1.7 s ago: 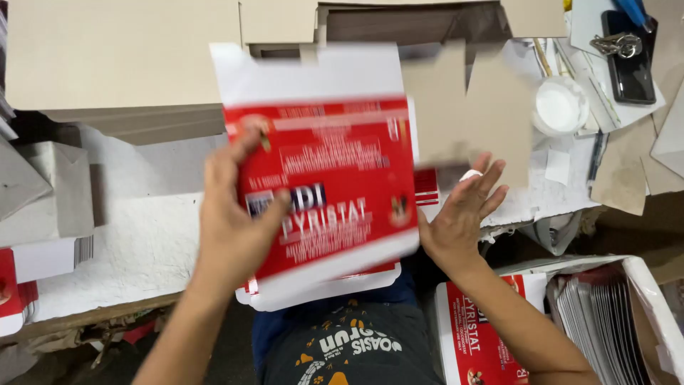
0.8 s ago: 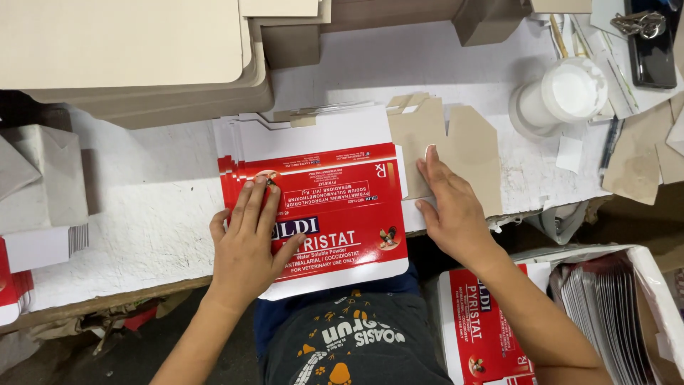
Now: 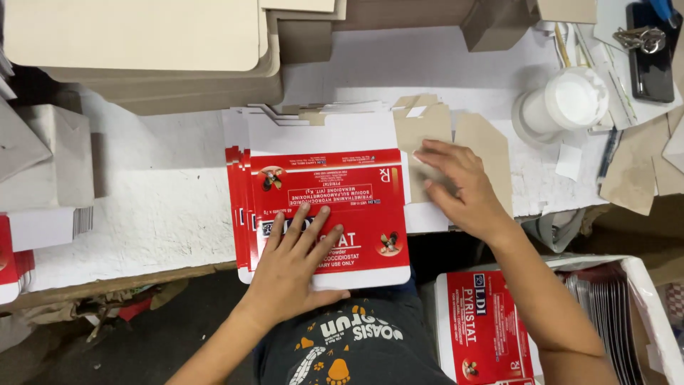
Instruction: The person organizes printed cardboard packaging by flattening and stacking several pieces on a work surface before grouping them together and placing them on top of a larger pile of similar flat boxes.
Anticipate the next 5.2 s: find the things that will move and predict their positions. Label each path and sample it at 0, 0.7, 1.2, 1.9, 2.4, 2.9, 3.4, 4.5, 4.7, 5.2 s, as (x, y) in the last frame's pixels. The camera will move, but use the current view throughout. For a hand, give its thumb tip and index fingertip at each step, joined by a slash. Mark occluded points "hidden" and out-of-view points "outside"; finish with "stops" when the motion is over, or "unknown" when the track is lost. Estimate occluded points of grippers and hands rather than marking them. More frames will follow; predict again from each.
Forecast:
red and white Pyristat carton blank: (361, 200) (362, 200) (364, 194) (338, 192) (338, 192) (339, 190) (341, 208) stops
red and white Pyristat carton blank: (192, 21) (192, 21) (192, 21) (192, 21) (192, 21) (192, 21) (192, 21) (192, 21) (192, 21) outside
left hand: (347, 297)/(336, 229) (350, 298)/(335, 229) (346, 285)/(328, 217) (308, 233)/(285, 186) (307, 230)/(281, 182) (308, 233)/(284, 187) (308, 235)/(285, 185) (398, 196)/(380, 146) (390, 221)/(370, 138) (132, 60)/(26, 36)
right hand: (427, 186)/(420, 151) (426, 181)/(408, 167) (486, 188)/(482, 155) (430, 191)/(451, 138) (407, 184)/(431, 139) (409, 177)/(430, 134) (412, 174)/(439, 132) (407, 178)/(430, 136) (408, 178)/(432, 136) (400, 190)/(434, 141)

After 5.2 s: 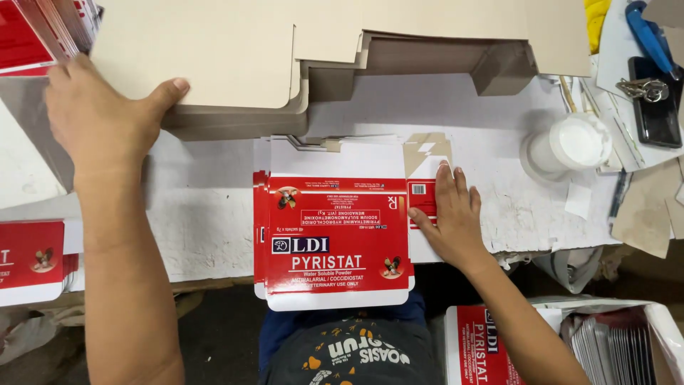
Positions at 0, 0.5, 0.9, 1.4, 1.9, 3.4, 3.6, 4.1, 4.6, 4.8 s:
red and white Pyristat carton blank: (315, 24) (359, 46) (397, 66) (372, 213) (374, 217) stops
right hand: (410, 212)/(444, 167) (411, 214)/(445, 170) (421, 219)/(467, 179) (438, 214)/(457, 173) (437, 229)/(447, 182) (549, 161)/(574, 145) (558, 161)/(585, 144) (497, 185)/(481, 173) (429, 192)/(419, 177) (431, 190)/(420, 179)

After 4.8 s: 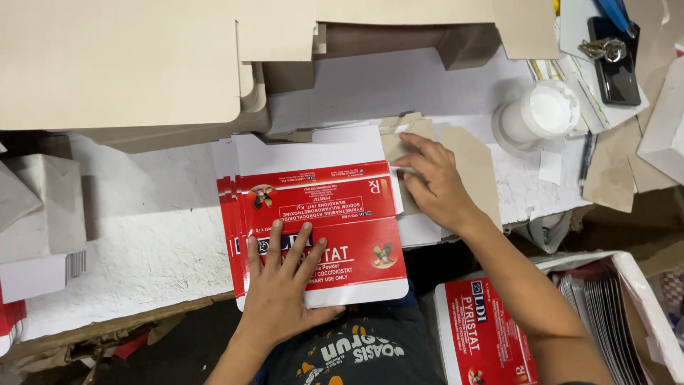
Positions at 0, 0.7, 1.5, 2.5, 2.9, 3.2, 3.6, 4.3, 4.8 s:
red and white Pyristat carton blank: (353, 216) (347, 212) (331, 213) (331, 211) (332, 217) stops
red and white Pyristat carton blank: (251, 24) (251, 24) (251, 24) (251, 24) (251, 24) (251, 24) (251, 24) (251, 24) outside
left hand: (344, 309)/(320, 243) (345, 309)/(319, 243) (308, 256)/(279, 214) (308, 260)/(279, 213) (308, 257)/(277, 212) (307, 255)/(276, 210) (307, 257)/(277, 211) (385, 189)/(363, 155) (101, 93)/(4, 72)
right hand: (408, 178)/(395, 168) (448, 210)/(436, 192) (400, 192)/(413, 152) (400, 187)/(416, 147) (401, 186)/(416, 146) (401, 189)/(414, 148) (399, 185)/(413, 146) (399, 188)/(413, 150) (405, 197)/(420, 160)

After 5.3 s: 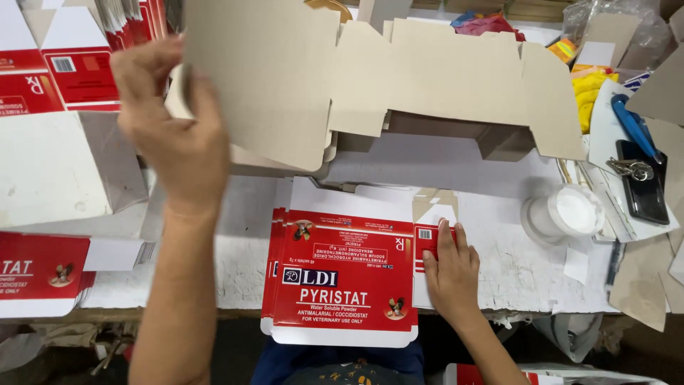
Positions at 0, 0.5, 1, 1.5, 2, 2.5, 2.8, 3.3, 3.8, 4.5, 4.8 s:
red and white Pyristat carton blank: (369, 77) (432, 92) (387, 233) (385, 242) (384, 242) (384, 244) (382, 258) (381, 257) (380, 256) (364, 258) (363, 259)
left hand: (217, 81)/(197, 61) (373, 100)/(353, 45) (340, 246)/(325, 193) (337, 257)/(315, 213) (335, 264)/(314, 218) (348, 296)/(341, 224) (358, 345)/(349, 278) (358, 346)/(349, 280) (359, 340)/(348, 279) (321, 280)/(306, 240) (321, 282)/(307, 241)
right hand: (427, 253)/(445, 223) (435, 261)/(461, 220) (453, 250)/(480, 223) (446, 256)/(461, 215) (446, 256)/(462, 213) (444, 257)/(468, 210) (445, 251)/(437, 223) (438, 239)/(422, 222) (445, 272)/(424, 259) (448, 255)/(460, 217) (433, 248)/(450, 215)

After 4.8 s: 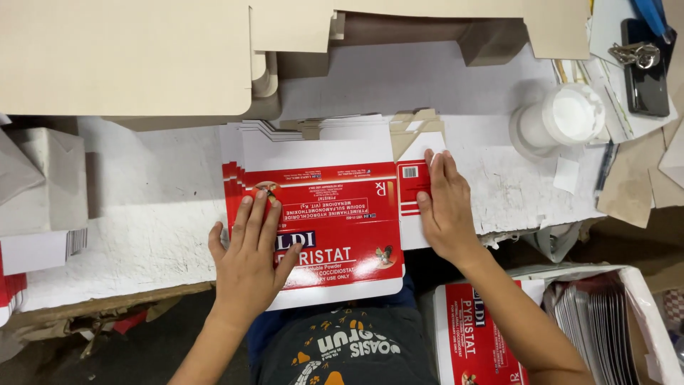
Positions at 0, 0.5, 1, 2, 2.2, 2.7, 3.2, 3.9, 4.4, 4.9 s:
red and white Pyristat carton blank: (256, 21) (256, 21) (256, 21) outside outside (367, 7) outside (387, 11) (367, 202) (364, 194)
left hand: (298, 247)/(275, 204) (299, 240)/(273, 200) (350, 200)/(336, 174) (103, 91)/(54, 79) (98, 75)/(29, 43) (367, 115)/(360, 41) (270, 12)/outside (305, 14)/outside (300, 231)/(279, 174) (316, 235)/(290, 189)
right hand: (421, 195)/(440, 156) (417, 195)/(438, 154) (413, 194)/(431, 153) (416, 198)/(433, 159) (416, 199)/(434, 160) (417, 200)/(436, 160) (417, 200)/(436, 160) (422, 208)/(462, 161) (434, 208)/(463, 172) (433, 205)/(449, 162)

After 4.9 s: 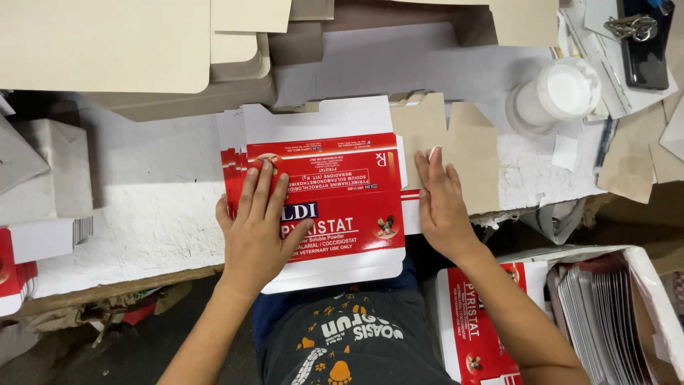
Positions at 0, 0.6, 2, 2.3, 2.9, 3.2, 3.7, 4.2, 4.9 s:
red and white Pyristat carton blank: (358, 184) (359, 182) (362, 205) stops
left hand: (310, 223)/(283, 177) (310, 234)/(282, 180) (347, 297)/(337, 236) (346, 292)/(338, 236) (346, 292)/(337, 238) (347, 295)/(337, 240) stops
right hand: (424, 190)/(437, 146) (423, 191)/(439, 148) (414, 181)/(398, 151) (417, 187)/(400, 163) (424, 212)/(409, 195) (431, 200)/(411, 182) (426, 176)/(407, 158) (434, 157)/(415, 141) (422, 161)/(405, 149)

